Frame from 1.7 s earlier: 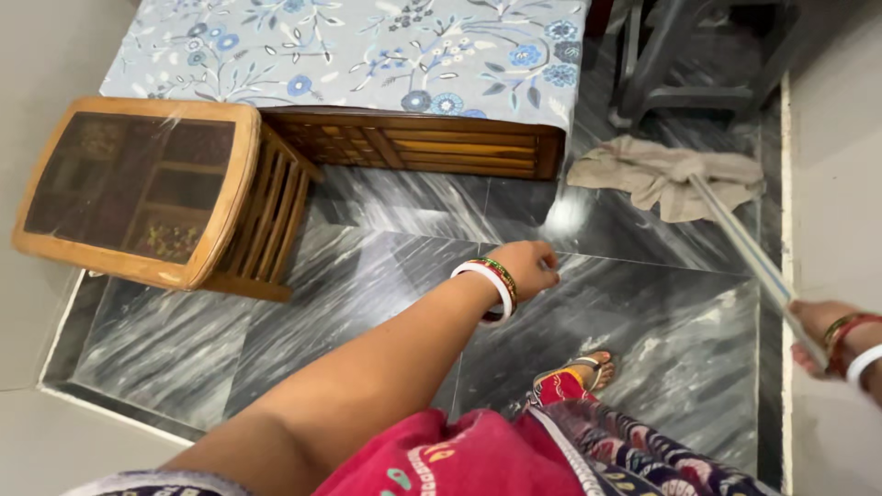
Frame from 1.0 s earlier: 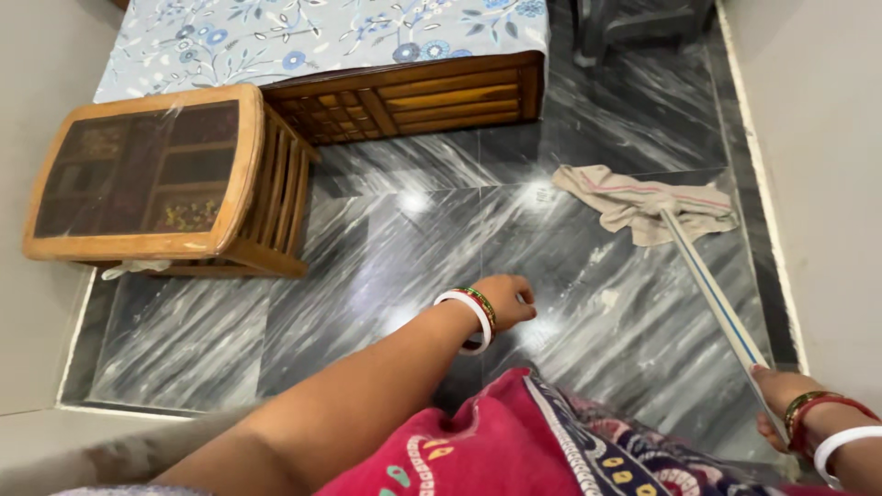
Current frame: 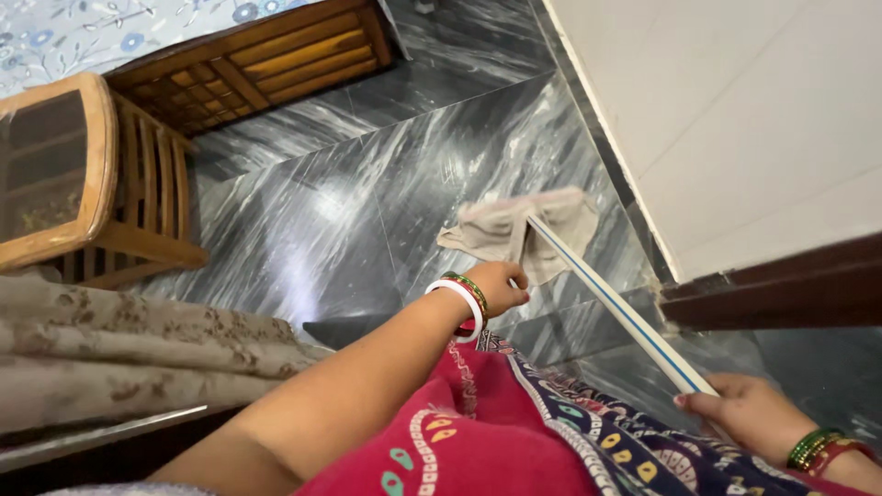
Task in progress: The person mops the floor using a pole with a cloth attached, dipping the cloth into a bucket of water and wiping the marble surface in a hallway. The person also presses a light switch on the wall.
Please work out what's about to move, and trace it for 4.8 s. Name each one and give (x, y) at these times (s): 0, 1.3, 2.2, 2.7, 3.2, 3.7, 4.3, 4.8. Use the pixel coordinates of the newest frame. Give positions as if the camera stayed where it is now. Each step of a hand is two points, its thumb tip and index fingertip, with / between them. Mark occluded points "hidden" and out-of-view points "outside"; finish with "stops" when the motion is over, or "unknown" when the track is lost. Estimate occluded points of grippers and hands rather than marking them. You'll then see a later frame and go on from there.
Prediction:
mop with white pole and beige cloth: (543, 231) (416, 89) (374, 120) (358, 94) (472, 184) (419, 189) (292, 113) (387, 190)
left hand: (526, 300)/(521, 291) (387, 209)/(383, 207) (431, 223)/(427, 217) (381, 206)/(378, 203) (483, 226)/(480, 221) (459, 250)/(455, 245) (363, 222)/(362, 222) (448, 212)/(443, 208)
right hand: (684, 402)/(691, 406) (494, 146)/(503, 148) (466, 140)/(471, 141) (448, 98)/(455, 96) (622, 272)/(623, 262) (559, 256)/(558, 238) (366, 124)/(383, 127) (546, 233)/(537, 209)

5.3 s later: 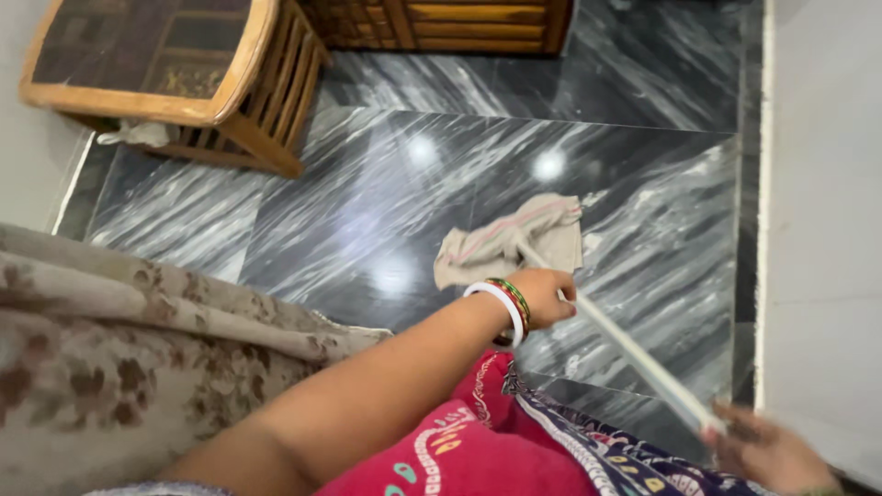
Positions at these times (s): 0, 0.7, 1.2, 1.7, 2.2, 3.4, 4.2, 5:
mop with white pole and beige cloth: (531, 255) (404, 82) (423, 178) (578, 293) (495, 193) (425, 65) outside outside
left hand: (574, 312)/(570, 299) (434, 221)/(431, 218) (487, 243)/(481, 237) (719, 420)/(735, 369) (572, 237)/(582, 222) (550, 101)/(529, 81) outside outside
right hand: (722, 421)/(720, 397) (467, 116)/(482, 126) (550, 246)/(558, 237) (767, 458)/(787, 475) (587, 228)/(584, 225) (541, 58)/(545, 62) outside outside

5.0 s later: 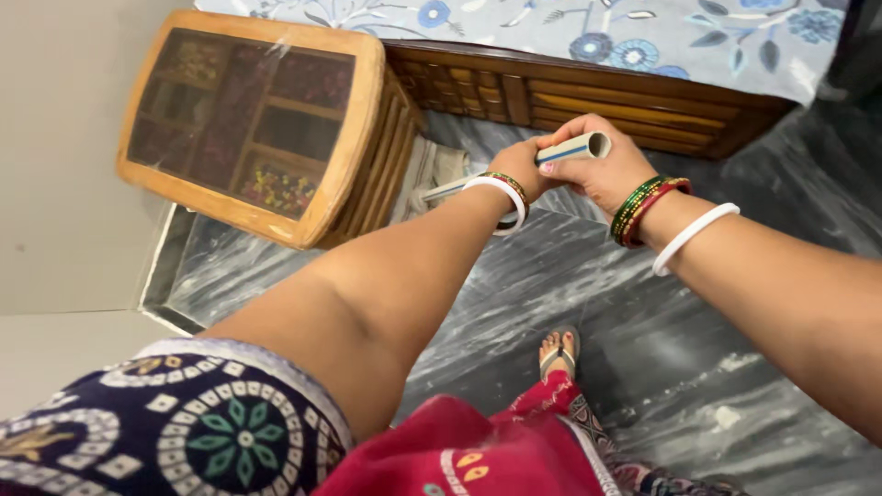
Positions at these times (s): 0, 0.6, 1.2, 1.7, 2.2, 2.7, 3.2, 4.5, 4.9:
mop with white pole and beige cloth: (441, 192) (822, 316) outside (495, 379) (494, 423) outside outside outside outside
left hand: (568, 178)/(557, 145) outside outside (617, 393)/(604, 367) (604, 415)/(591, 385) outside outside outside outside
right hand: (548, 167)/(555, 142) outside outside (622, 440)/(620, 415) outside/(624, 481) outside outside outside outside

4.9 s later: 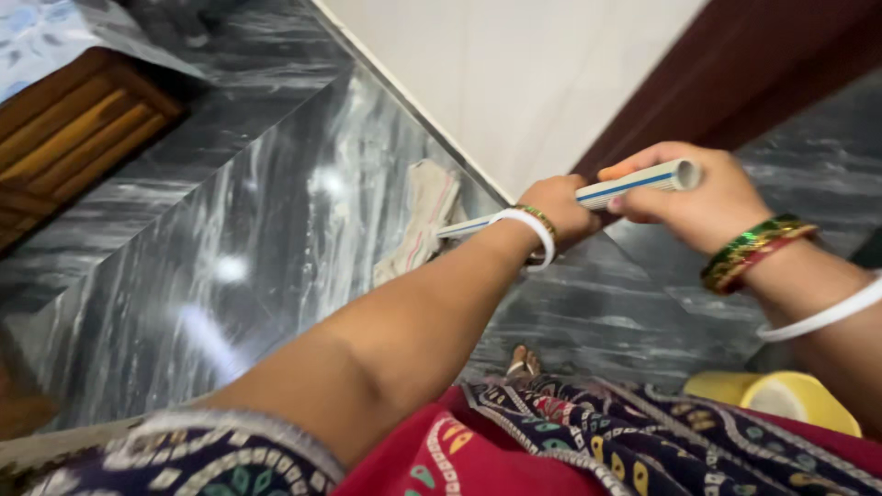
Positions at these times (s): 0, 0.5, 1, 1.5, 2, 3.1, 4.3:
mop with white pole and beige cloth: (449, 230) (403, 263) (175, 385) (254, 360) (524, 319) (362, 143) (502, 365)
left hand: (597, 221)/(586, 207) (551, 253)/(535, 235) (299, 350)/(294, 333) (371, 316)/(364, 303) (655, 331)/(658, 310) (399, 238)/(409, 213) (595, 406)/(582, 343)
right hand: (619, 204)/(613, 182) (558, 237)/(547, 228) (257, 383)/(248, 373) (362, 339)/(346, 325) (730, 366)/(716, 336) (450, 172)/(445, 163) (669, 463)/(647, 430)

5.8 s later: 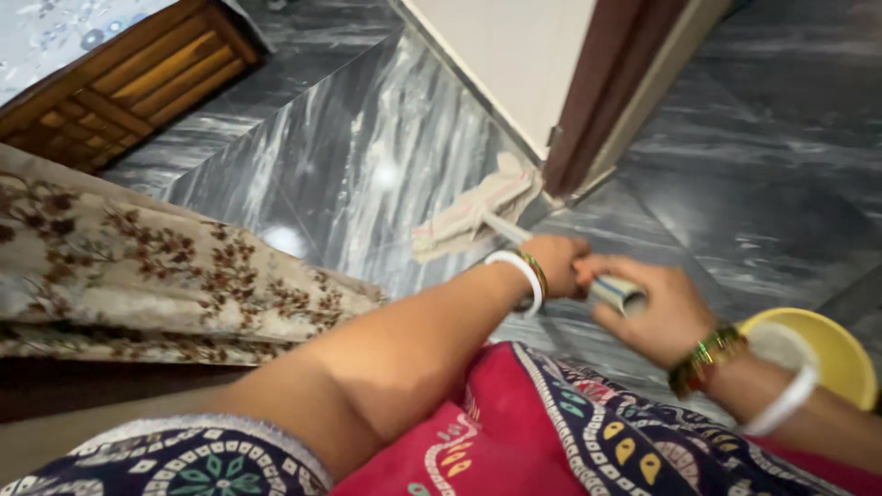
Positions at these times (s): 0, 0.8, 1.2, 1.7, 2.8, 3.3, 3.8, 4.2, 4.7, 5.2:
mop with white pole and beige cloth: (492, 222) (392, 248) (294, 218) (333, 245) (461, 245) (335, 288) (450, 280) (608, 207) (537, 282) (447, 418)
left hand: (586, 291)/(581, 265) (472, 276)/(470, 266) (350, 262)/(341, 248) (453, 263)/(427, 243) (574, 213)/(546, 212) (417, 265)/(402, 254) (535, 237)/(524, 213) (720, 182)/(704, 164) (623, 255)/(599, 242) (516, 379)/(498, 361)
right hand: (596, 306)/(586, 281) (488, 295)/(464, 278) (338, 263)/(313, 254) (434, 253)/(405, 243) (593, 194)/(574, 184) (411, 250)/(397, 247) (567, 217)/(545, 214) (792, 159)/(762, 148) (669, 243)/(650, 237) (554, 395)/(534, 392)

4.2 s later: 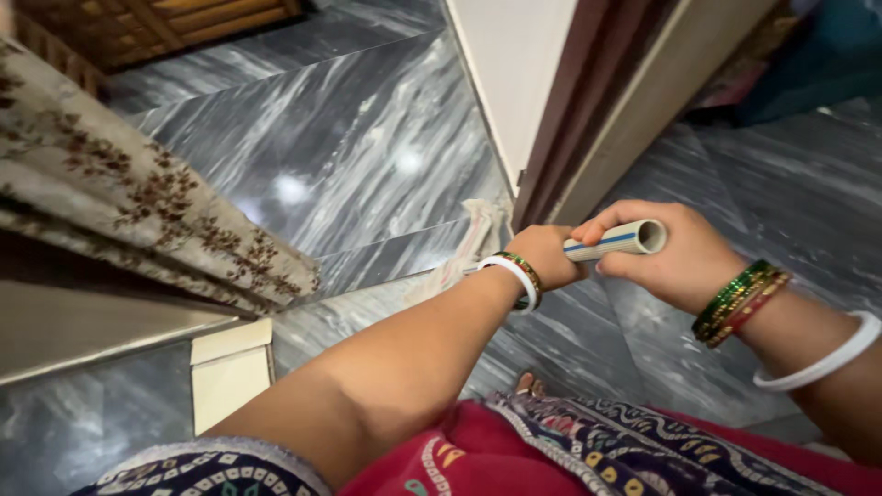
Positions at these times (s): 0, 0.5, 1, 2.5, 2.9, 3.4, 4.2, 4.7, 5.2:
mop with white pole and beige cloth: (471, 256) (380, 301) (269, 396) (252, 429) (242, 421) (385, 374) (367, 368) (295, 403) (518, 338)
left hand: (585, 269)/(584, 248) (478, 305)/(469, 287) (364, 386)/(357, 365) (371, 376)/(360, 349) (345, 359)/(332, 329) (499, 329)/(491, 294) (473, 346)/(463, 321) (386, 380)/(380, 356) (639, 325)/(632, 304)
right hand: (608, 267)/(591, 248) (476, 304)/(463, 293) (350, 406)/(334, 397) (341, 367)/(337, 374) (298, 354)/(297, 359) (504, 299)/(502, 314) (489, 323)/(484, 337) (383, 376)/(381, 387) (713, 283)/(697, 302)

